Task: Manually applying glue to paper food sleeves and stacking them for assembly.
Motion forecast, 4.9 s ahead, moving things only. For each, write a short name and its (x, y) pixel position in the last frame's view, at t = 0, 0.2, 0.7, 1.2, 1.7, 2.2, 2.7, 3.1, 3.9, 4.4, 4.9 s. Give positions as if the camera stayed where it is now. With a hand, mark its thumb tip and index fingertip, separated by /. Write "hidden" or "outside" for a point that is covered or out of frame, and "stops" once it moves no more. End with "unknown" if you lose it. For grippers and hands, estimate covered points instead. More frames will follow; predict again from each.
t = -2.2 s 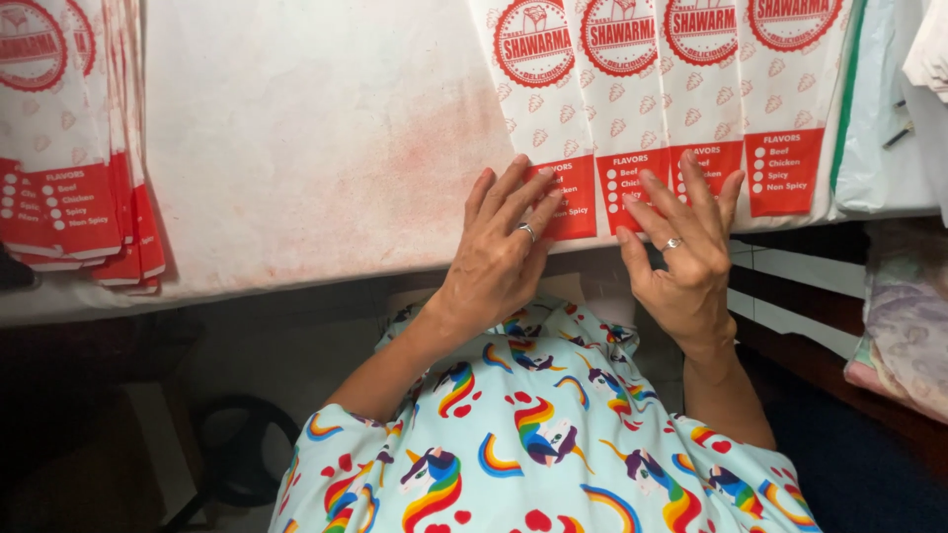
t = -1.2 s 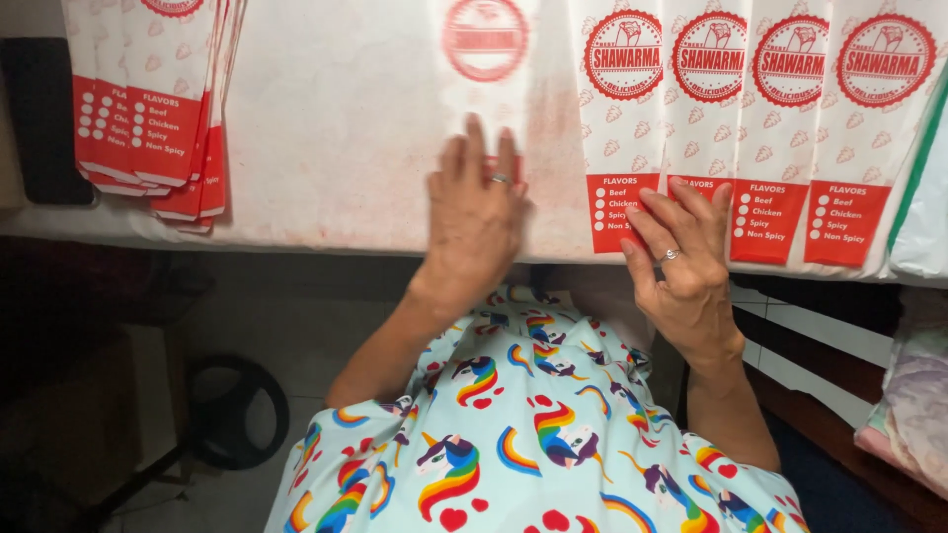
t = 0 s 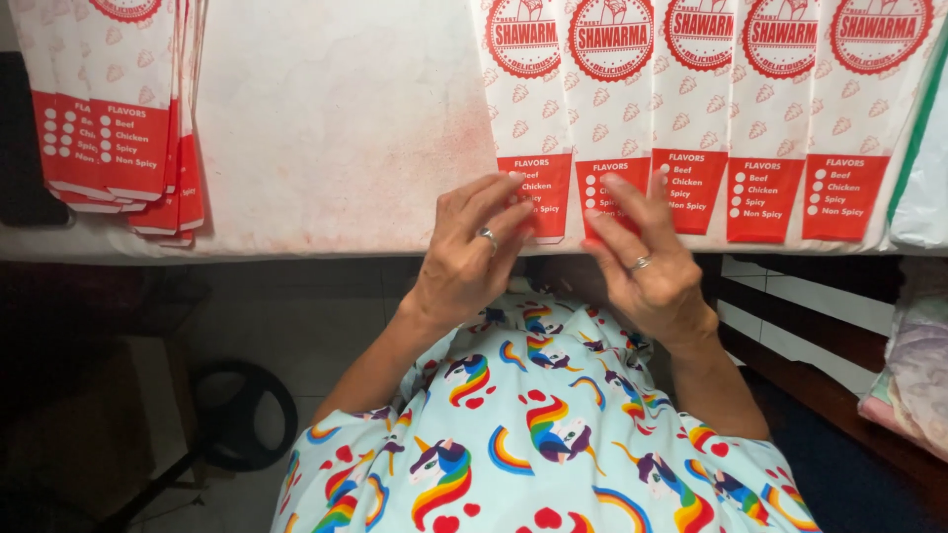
red and white shawarma paper sleeve: (130, 41) (130, 41) (130, 41) (130, 41) (121, 50) (152, 80) (424, 109) (439, 97) (452, 104) stops
red and white shawarma paper sleeve: hidden hidden hidden hidden hidden hidden (93, 61) (93, 61) (93, 61) (93, 61) (147, 65)
left hand: (532, 232)/(536, 201) (532, 250)/(534, 225) (532, 241)/(532, 232) (519, 237)/(528, 219) (196, 129)/(152, 99) (189, 123)/(170, 108) (491, 221)/(486, 166) (465, 223)/(459, 191) (458, 243)/(454, 237) (427, 229)/(442, 220) (153, 140)/(138, 126)
right hand: (583, 242)/(586, 213) (549, 253)/(549, 225) (553, 240)/(558, 231) (555, 236)/(555, 226) (561, 237)/(551, 216) (534, 240)/(530, 221) (529, 247)/(530, 219) (509, 249)/(508, 222) (478, 239)/(484, 235) (481, 236)/(476, 227) (484, 240)/(468, 223)

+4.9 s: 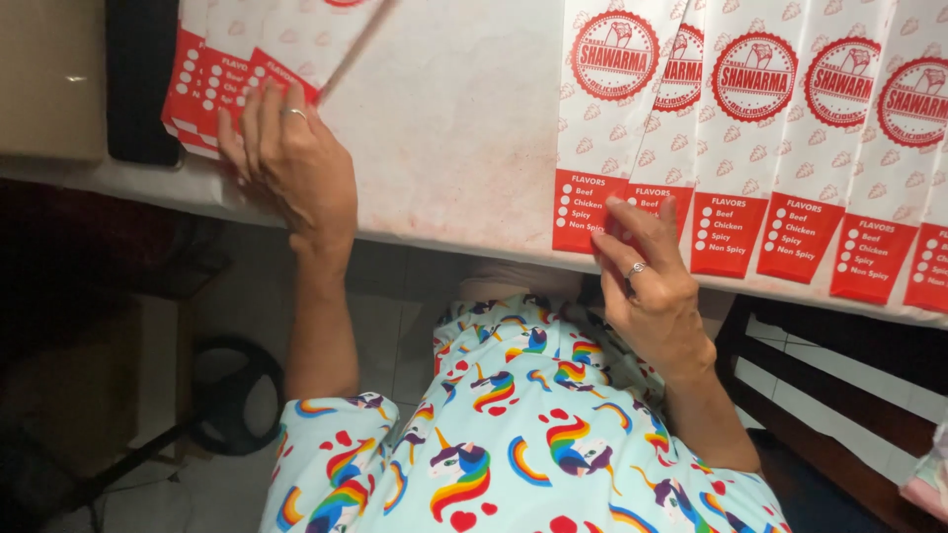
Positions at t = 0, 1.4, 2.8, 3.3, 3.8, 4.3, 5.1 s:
red and white shawarma paper sleeve: (318, 27) (528, 97) (532, 105) stops
red and white shawarma paper sleeve: hidden hidden hidden (307, 49) (485, 84) (460, 93) (463, 98)
left hand: (298, 100)/(288, 84) (510, 252)/(510, 227) (343, 137)/(312, 112) (289, 121)/(287, 111) (458, 194)/(453, 165) (453, 224)/(437, 202) (443, 228)/(437, 221)
right hand: (602, 252)/(597, 233) (529, 250)/(525, 233) (526, 243)/(518, 229) (529, 243)/(520, 228) (530, 244)/(515, 226) (492, 248)/(478, 231) (458, 231)/(462, 229)

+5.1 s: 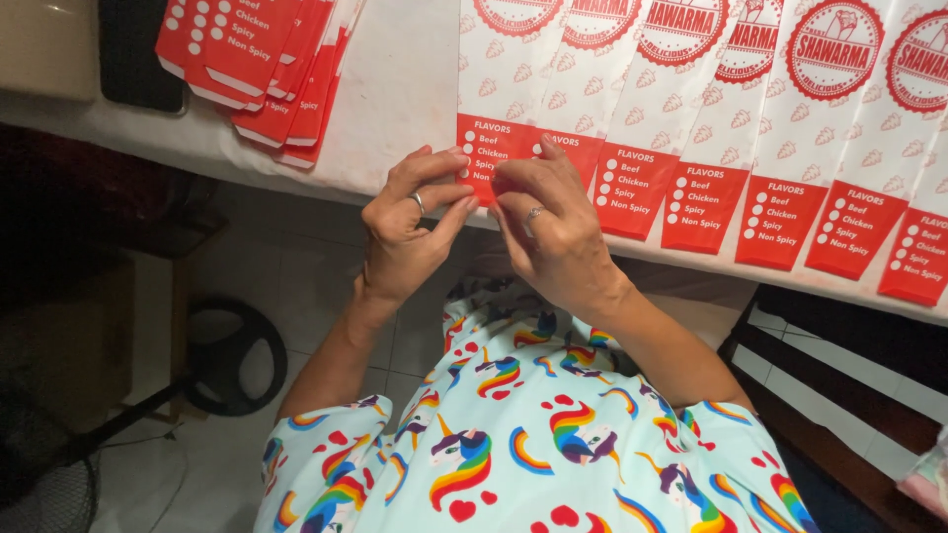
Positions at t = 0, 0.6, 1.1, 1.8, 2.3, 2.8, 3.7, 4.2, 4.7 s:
red and white shawarma paper sleeve: hidden hidden outside (419, 23) (424, 35) (422, 39) (417, 29) stops
left hand: (476, 199)/(472, 190) (393, 132)/(401, 116) (270, 41)/(261, 55) (407, 160)/(419, 128) (400, 180)/(399, 158) (395, 189)/(394, 178) (392, 169)/(394, 146) (470, 153)/(463, 160) outside
right hand: (494, 203)/(498, 201) (501, 202)/(499, 199) (500, 206)/(501, 206) (509, 204)/(487, 193) (424, 205)/(419, 189) (417, 191)/(421, 190) (429, 176)/(424, 157) unknown

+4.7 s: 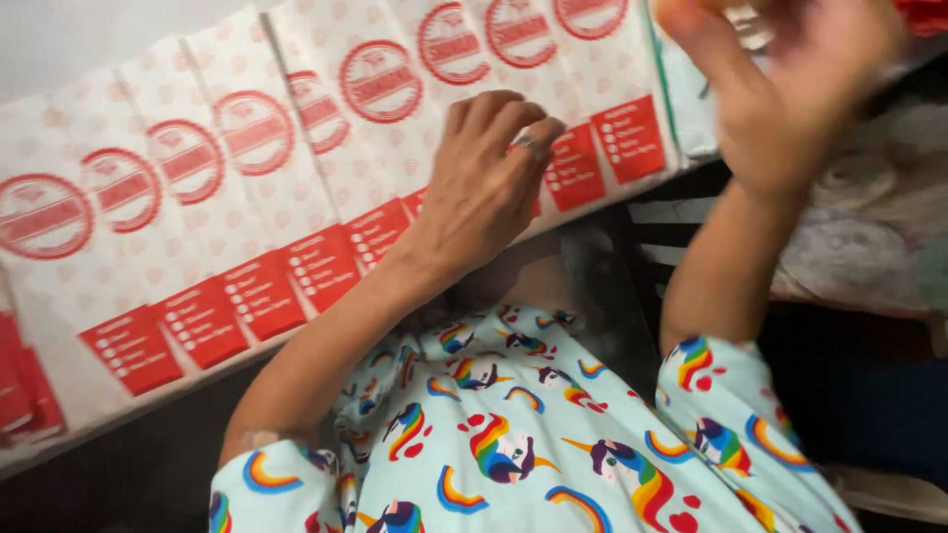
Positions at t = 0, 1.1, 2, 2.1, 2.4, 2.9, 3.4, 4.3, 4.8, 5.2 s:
yellow glue bottle with blue nozzle: (711, 12) (721, 166) (716, 171) (730, 167) (708, 174) (738, 168) (740, 166) (686, 188) (657, 192) (660, 193)
left hand: (548, 143)/(553, 127) (640, 188)/(630, 153) (645, 192)/(637, 146) (646, 192)/(637, 147) (645, 190)/(640, 143) (652, 167)/(641, 139) (634, 151)/(634, 144) (613, 196)/(580, 182) (585, 216)/(584, 172) (574, 179)/(590, 173)
right hand: outside (709, 165)/(749, 156) (707, 167)/(743, 165) (722, 163)/(759, 164) (698, 171)/(734, 166) (735, 167)/(769, 171) (737, 163)/(770, 168) (685, 188)/(713, 186) (648, 193)/(680, 185) (653, 193)/(685, 183)

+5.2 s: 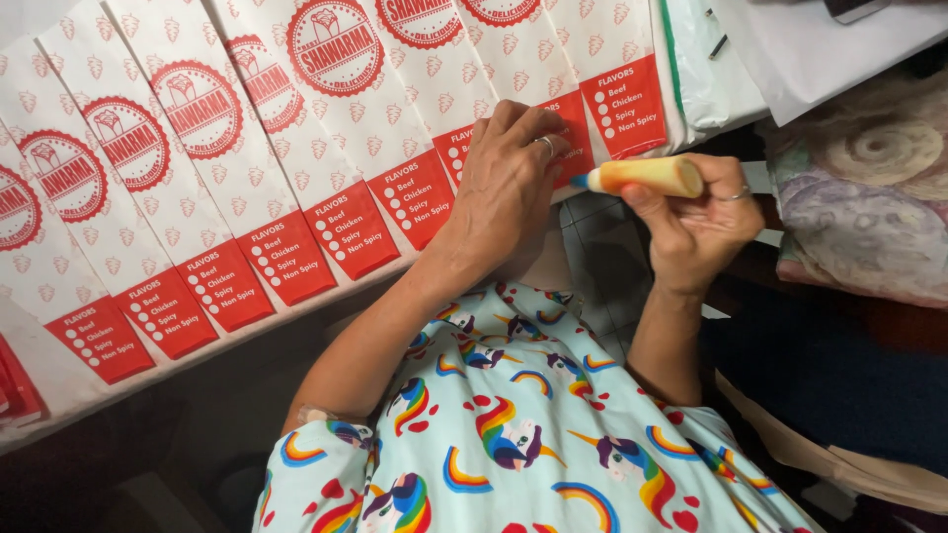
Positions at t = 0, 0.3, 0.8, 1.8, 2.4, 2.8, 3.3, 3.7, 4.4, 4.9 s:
yellow glue bottle with blue nozzle: (641, 178) (648, 174) (610, 186) (559, 192) (614, 187) (550, 202) (449, 242) (522, 217) (526, 215) (414, 250)
left hand: (548, 160)/(567, 152) (545, 154)/(564, 144) (491, 187)/(496, 179) (482, 182)/(497, 174) (490, 184)/(499, 155) (430, 222)/(423, 215) (429, 263)/(423, 218) (427, 241)/(420, 220) (356, 220)/(390, 212) (354, 282)/(337, 261)
right hand: (633, 179)/(671, 166) (639, 174)/(679, 168) (609, 193)/(649, 176) (548, 199)/(589, 183) (615, 195)/(656, 187) (547, 216)/(587, 187) (438, 255)/(461, 228) (517, 229)/(553, 199) (523, 223)/(566, 206) (406, 266)/(433, 232)

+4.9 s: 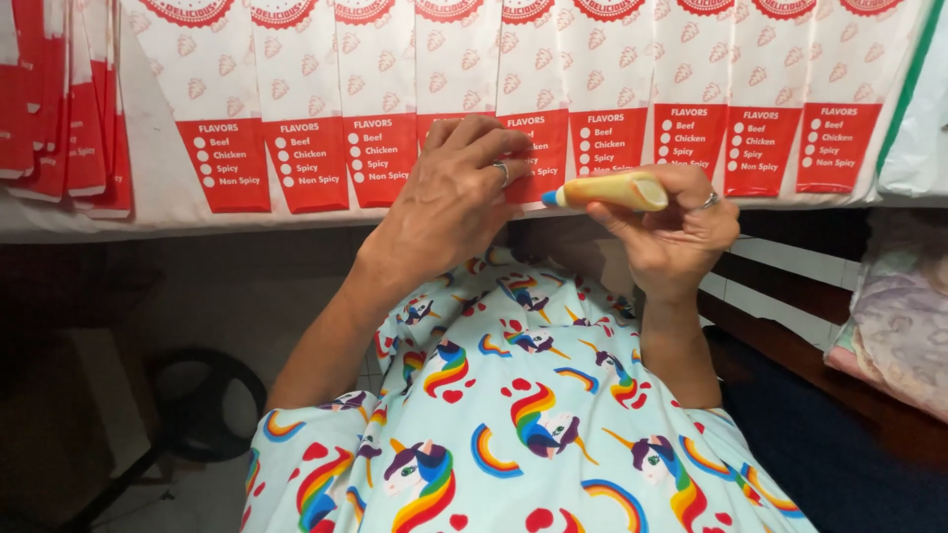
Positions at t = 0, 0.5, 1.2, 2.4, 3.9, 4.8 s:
yellow glue bottle with blue nozzle: (610, 191) (642, 194) (659, 196) (549, 194) (402, 190) (442, 195)
left hand: (523, 202)/(525, 173) (535, 189)/(521, 171) (515, 158)/(523, 160) (455, 197)/(434, 169) (366, 217)/(350, 176) (334, 184)/(349, 180)
right hand: (592, 205)/(642, 181) (630, 200)/(684, 184) (653, 203)/(702, 205) (537, 208)/(585, 192) (391, 207)/(414, 179) (435, 203)/(465, 191)

